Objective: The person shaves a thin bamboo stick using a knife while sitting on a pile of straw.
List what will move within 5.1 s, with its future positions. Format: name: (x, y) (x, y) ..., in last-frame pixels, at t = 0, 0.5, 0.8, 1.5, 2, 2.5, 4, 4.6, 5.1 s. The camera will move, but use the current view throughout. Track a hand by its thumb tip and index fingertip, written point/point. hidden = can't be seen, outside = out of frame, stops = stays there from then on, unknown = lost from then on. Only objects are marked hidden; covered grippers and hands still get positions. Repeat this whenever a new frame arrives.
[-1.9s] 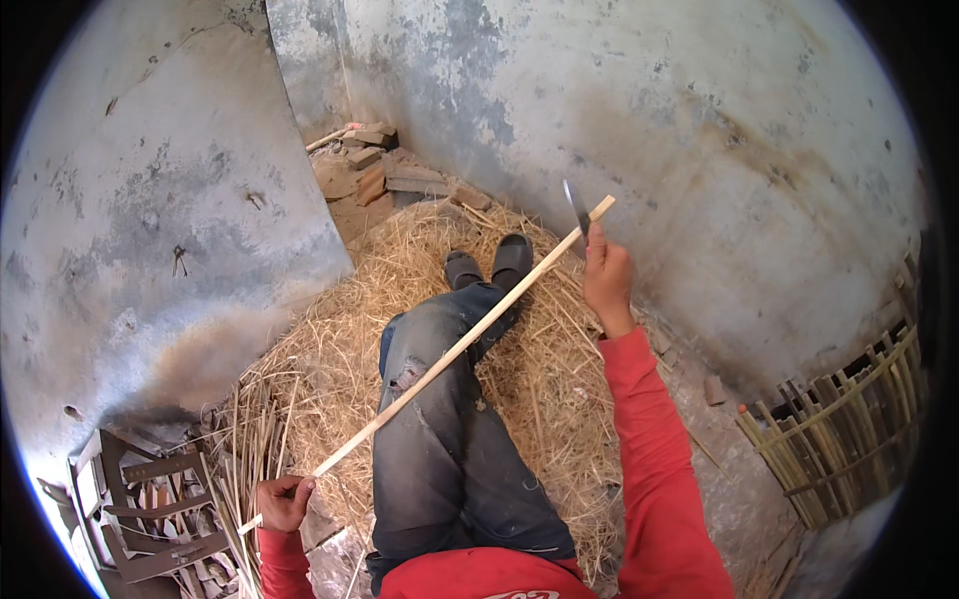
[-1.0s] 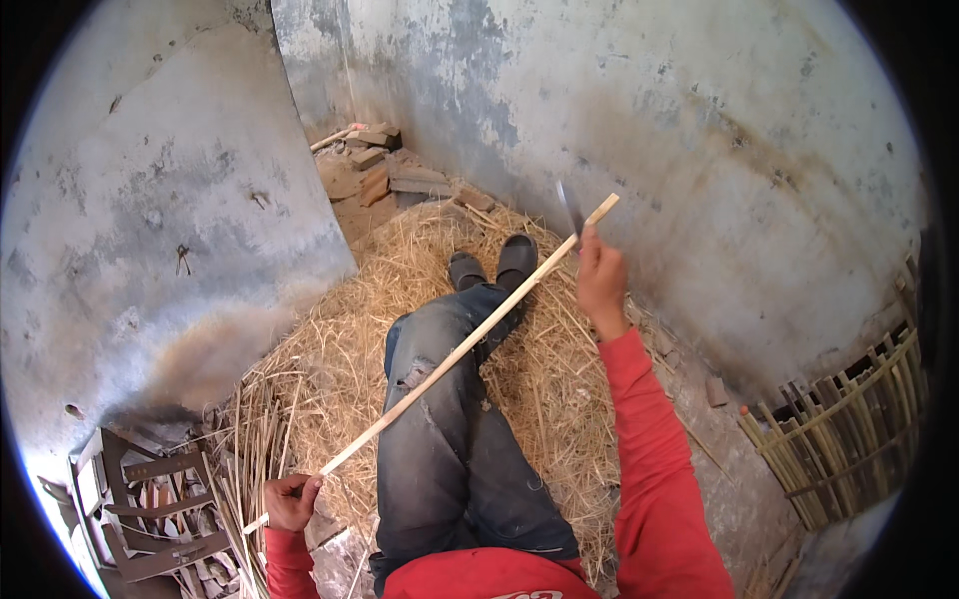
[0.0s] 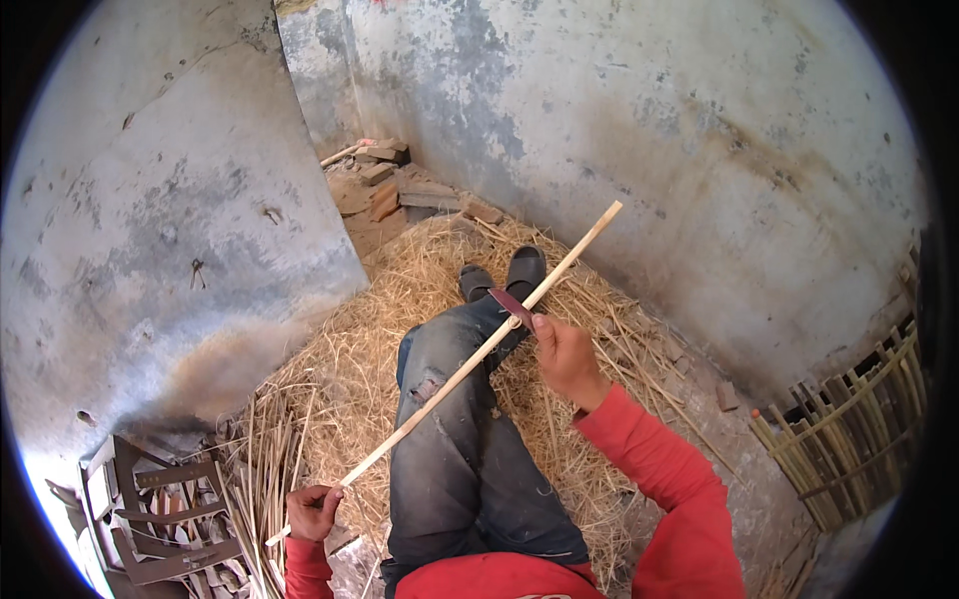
thin bamboo stick: (458, 374) (475, 352) (474, 356) (476, 352) (470, 359) (476, 353) (473, 352) (473, 347) (480, 332)
knife with pink handle: (527, 319) (470, 366) (582, 244) (475, 357) (536, 288) (528, 301) (525, 303) (483, 310) (311, 535)
left hand: (340, 488)/(337, 496) (360, 471)/(355, 480) (363, 468)/(356, 476) (366, 467)/(359, 477) (363, 463)/(353, 478) (366, 465)/(355, 474) (375, 442)/(369, 454) (379, 434)/(371, 443) (366, 438)/(360, 447)
right hand: (544, 312)/(541, 323) (490, 350)/(485, 352) (581, 249)/(574, 268) (498, 335)/(499, 341) (547, 288)/(541, 299) (544, 295)/(537, 308) (533, 304)/(532, 318) (477, 343)/(487, 351) (420, 596)/(384, 549)

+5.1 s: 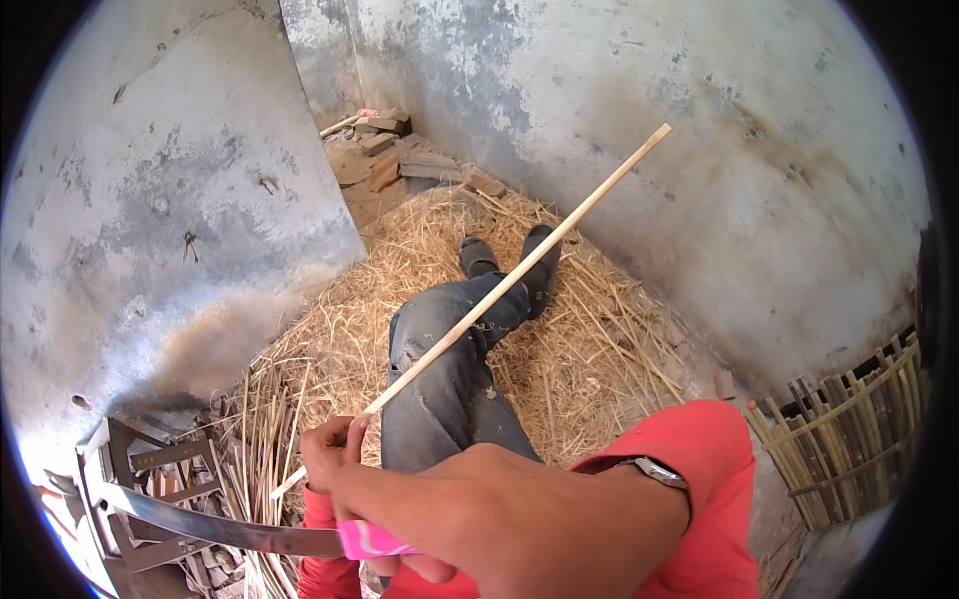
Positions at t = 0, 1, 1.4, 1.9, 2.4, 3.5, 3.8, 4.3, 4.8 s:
thin bamboo stick: (479, 310) (465, 327) (468, 324) (474, 317) (480, 310) (474, 313) (475, 310) (461, 335) (462, 335)
knife with pink handle: (307, 542) (565, 225) (565, 229) (511, 277) (463, 335) (538, 257) (545, 235) (620, 203) (595, 224)
left hand: (361, 419)/(354, 428) (346, 441)/(336, 445) (350, 435)/(342, 440) (361, 429)/(351, 436) (370, 420)/(361, 429) (369, 421)/(357, 428) (375, 418)/(361, 422) (343, 432)/(335, 429) (338, 437)/(331, 433)
right hand: outside/(388, 556) (559, 240)/(558, 267) (558, 250)/(554, 277) (540, 279)/(533, 299) (489, 315)/(500, 336) (549, 260)/(547, 282) (553, 247)/(550, 272) (617, 213)/(613, 244) (599, 231)/(591, 258)

